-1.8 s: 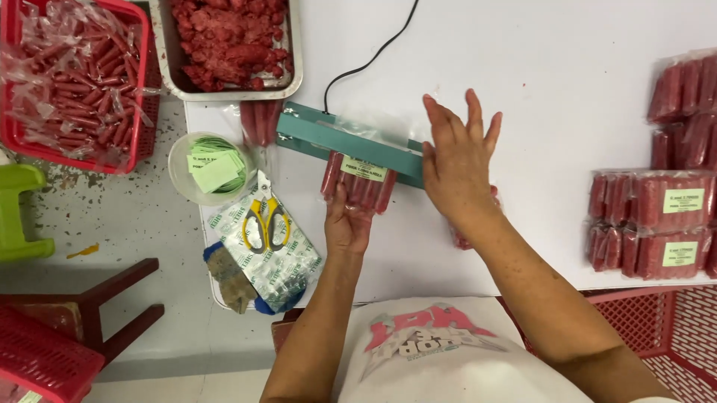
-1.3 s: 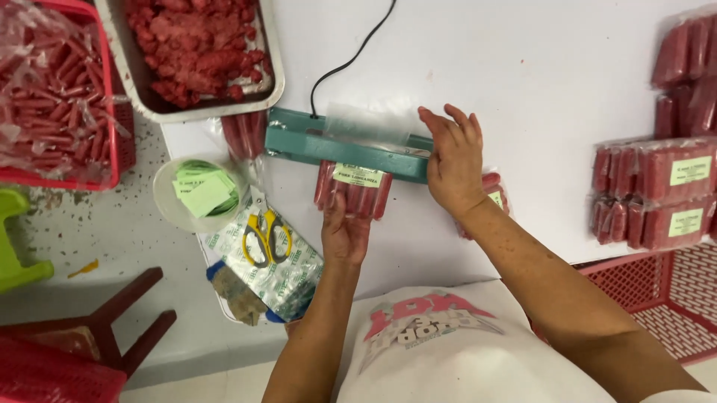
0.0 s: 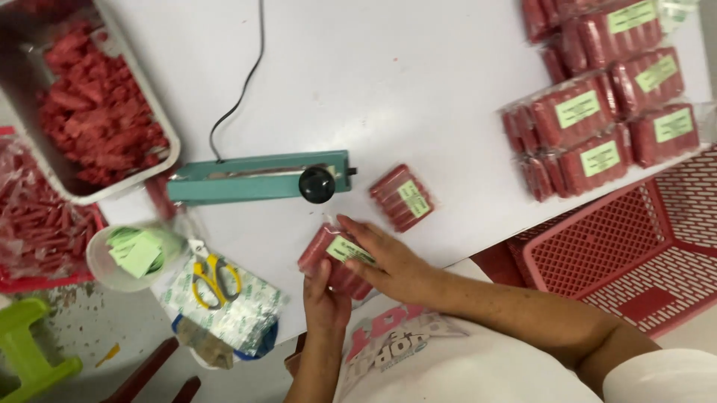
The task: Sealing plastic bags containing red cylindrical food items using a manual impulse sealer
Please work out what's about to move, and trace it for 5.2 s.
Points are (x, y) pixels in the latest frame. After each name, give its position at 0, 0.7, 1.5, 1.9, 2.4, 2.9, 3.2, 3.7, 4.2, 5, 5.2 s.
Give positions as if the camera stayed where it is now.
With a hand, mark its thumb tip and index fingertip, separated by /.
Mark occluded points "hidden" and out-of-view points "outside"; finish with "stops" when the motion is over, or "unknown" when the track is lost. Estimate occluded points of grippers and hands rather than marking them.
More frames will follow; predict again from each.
labeled pack of red sausages: (338, 261) (402, 196) (402, 196) (402, 196) (402, 196) (402, 196) (402, 196) (402, 196) (402, 196) hidden hidden
labeled pack of red sausages: (572, 111) (566, 115) (376, 272) (291, 224) (266, 214) (270, 217) (268, 217) (273, 217) (366, 247) (394, 203) (394, 203)
labeled pack of red sausages: hidden hidden (564, 112) (564, 112) (564, 112) (564, 112) (564, 112) (564, 112) (564, 112) (552, 127) (511, 177)
left hand: (327, 261)/(329, 238) (395, 196)/(355, 191) (345, 251)/(355, 223) (259, 217)/(260, 217) (225, 221)/(224, 220) (230, 220)/(231, 214) (227, 219)/(230, 210) (248, 224)/(242, 211) (362, 240)/(361, 216) (387, 206)/(348, 195) (467, 229)/(426, 178)
right hand: (347, 262)/(337, 216) (584, 120)/(552, 76) (386, 235)/(388, 231) (314, 149)/(304, 116) (300, 159)/(269, 135) (310, 158)/(273, 131) (310, 158)/(274, 133) (277, 169)/(268, 135) (393, 250)/(385, 203) (582, 118)/(569, 106) (514, 168)/(524, 175)

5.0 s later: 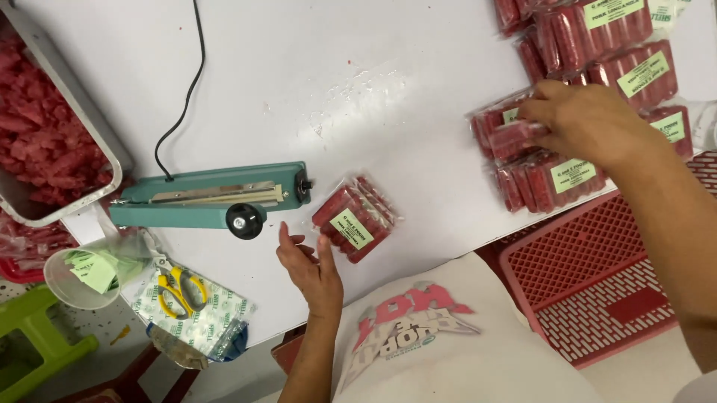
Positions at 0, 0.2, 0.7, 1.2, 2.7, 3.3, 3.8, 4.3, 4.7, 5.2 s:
teal impulse sealer: (208, 201) (208, 201) (208, 201) (174, 213) (191, 202) (209, 205) stops
labeled pack of red sausages: (520, 137) (447, 213) (315, 297) (228, 225) (229, 228) (260, 294) (344, 227) hidden hidden hidden
stack of labeled sausage packs: (356, 217) (356, 217) (356, 217) (356, 217) (356, 217) (356, 217) (346, 223) (360, 229) (333, 276) (184, 396)
left hand: (319, 239)/(283, 224) (390, 274)/(360, 209) (269, 297)/(292, 260) (175, 251)/(183, 234) (183, 240)/(190, 222) (236, 306)/(239, 274) (341, 229)/(309, 221) (343, 245)/(327, 224) (303, 304)/(308, 273) outside
right hand: (537, 140)/(526, 125) (414, 231)/(429, 236) (322, 286)/(317, 264) (189, 218)/(173, 170) (243, 191)/(213, 172) (255, 305)/(238, 252) (365, 208)/(376, 174) (346, 211)/(346, 201) (310, 279)/(311, 275) outside/(142, 377)

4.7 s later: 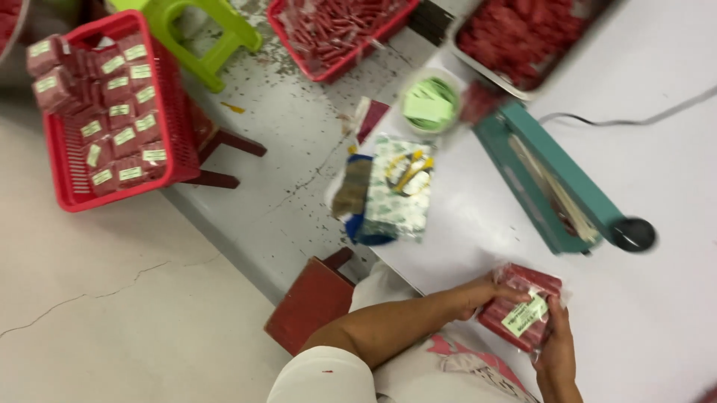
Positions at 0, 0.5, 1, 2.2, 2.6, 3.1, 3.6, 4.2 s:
stack of labeled sausage packs: (521, 307) (401, 230) (311, 200) (75, 153) (73, 129) (66, 123) stops
left hand: (528, 301)/(531, 286) (355, 220)/(384, 205) (228, 195)/(264, 178) (23, 152)/(39, 146) (21, 108)/(44, 120) (11, 96)/(42, 111) (53, 131)/(54, 135) (214, 169)/(228, 162)
right hand: (551, 296)/(535, 291) (446, 233)/(450, 198) (326, 198)/(332, 158) (206, 69)/(216, 63) (237, 69)/(252, 67) (253, 87)/(268, 84) (249, 187)/(261, 184) (302, 311)/(316, 304)

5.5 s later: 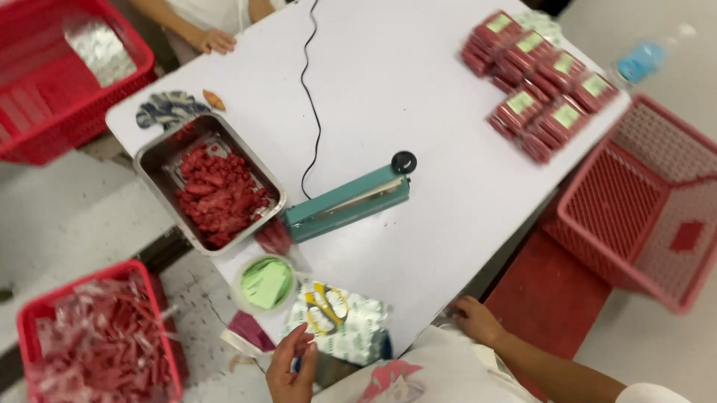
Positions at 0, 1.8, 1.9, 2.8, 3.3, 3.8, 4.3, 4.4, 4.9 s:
teal impulse sealer: (347, 204) (347, 204) (347, 204) (342, 197) (339, 202) (339, 205) (336, 208) (334, 208) (332, 198)
labeled pack of red sausages: (519, 107) hidden (495, 145) (364, 203) (353, 210) (351, 211) (353, 215) (354, 214) (375, 226)
left hand: (312, 344)/(304, 327) (504, 131)/(457, 123) (488, 135)/(457, 131) (352, 218)/(349, 217) (340, 225)/(338, 224) (338, 222)/(338, 220) (337, 223)/(337, 220) (338, 221)/(337, 218) (372, 222)/(363, 218)

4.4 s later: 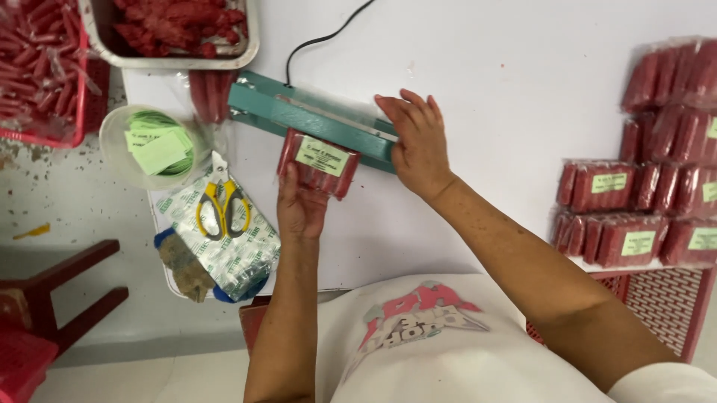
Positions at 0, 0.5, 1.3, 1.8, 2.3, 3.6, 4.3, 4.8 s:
labeled pack of red sausages: (318, 162) (327, 189) (438, 213) stops
labeled pack of red sausages: (603, 186) (603, 186) (607, 182) (532, 196) (409, 246) (313, 165) (310, 164) (389, 236)
left hand: (288, 160)/(293, 151) (326, 193)/(327, 174) (453, 250)/(447, 228) (557, 204)/(529, 166) (411, 230)/(413, 221) (291, 166)/(294, 149) (291, 169)/(295, 152) (392, 227)/(388, 213)
right hand: (401, 138)/(379, 97) (408, 153)/(431, 94) (655, 192)/(616, 151) (573, 220)/(581, 202) (451, 225)/(459, 212) (399, 136)/(384, 84) (399, 135)/(381, 89) (442, 235)/(444, 192)

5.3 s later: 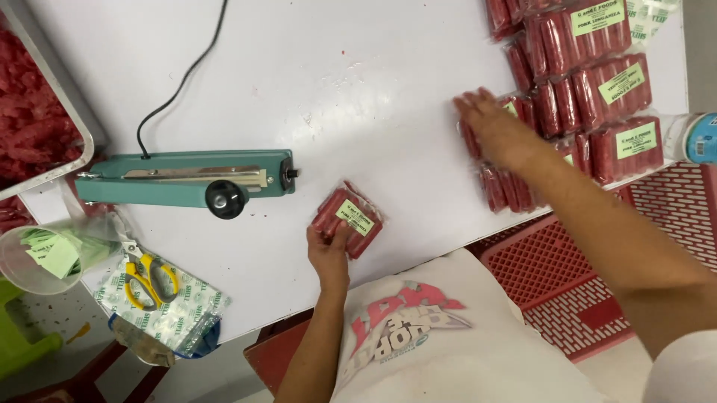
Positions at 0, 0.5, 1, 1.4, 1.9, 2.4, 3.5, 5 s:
teal impulse sealer: (185, 182) (185, 182) (185, 182) (185, 182) (170, 182) (168, 178) (176, 183) (176, 183)
labeled pack of red sausages: (493, 121) (463, 126) (349, 267) (236, 232) (189, 216) (175, 219) (199, 276) (304, 217)
labeled pack of red sausages: (557, 166) (557, 166) (557, 166) (557, 166) (557, 166) (557, 166) (557, 166) (360, 256)
left hand: (348, 222)/(332, 220) (368, 224)/(338, 199) (305, 237)/(337, 224) (179, 233)/(201, 216) (145, 231)/(155, 215) (131, 228)/(157, 204) (183, 275)/(195, 249) (333, 250)/(346, 234)
right hand: (486, 147)/(460, 104) (485, 152)/(483, 123) (332, 242)/(339, 238) (236, 169)/(218, 127) (215, 167)/(165, 137) (221, 165)/(175, 136) (226, 242)/(219, 210) (360, 238)/(335, 202)

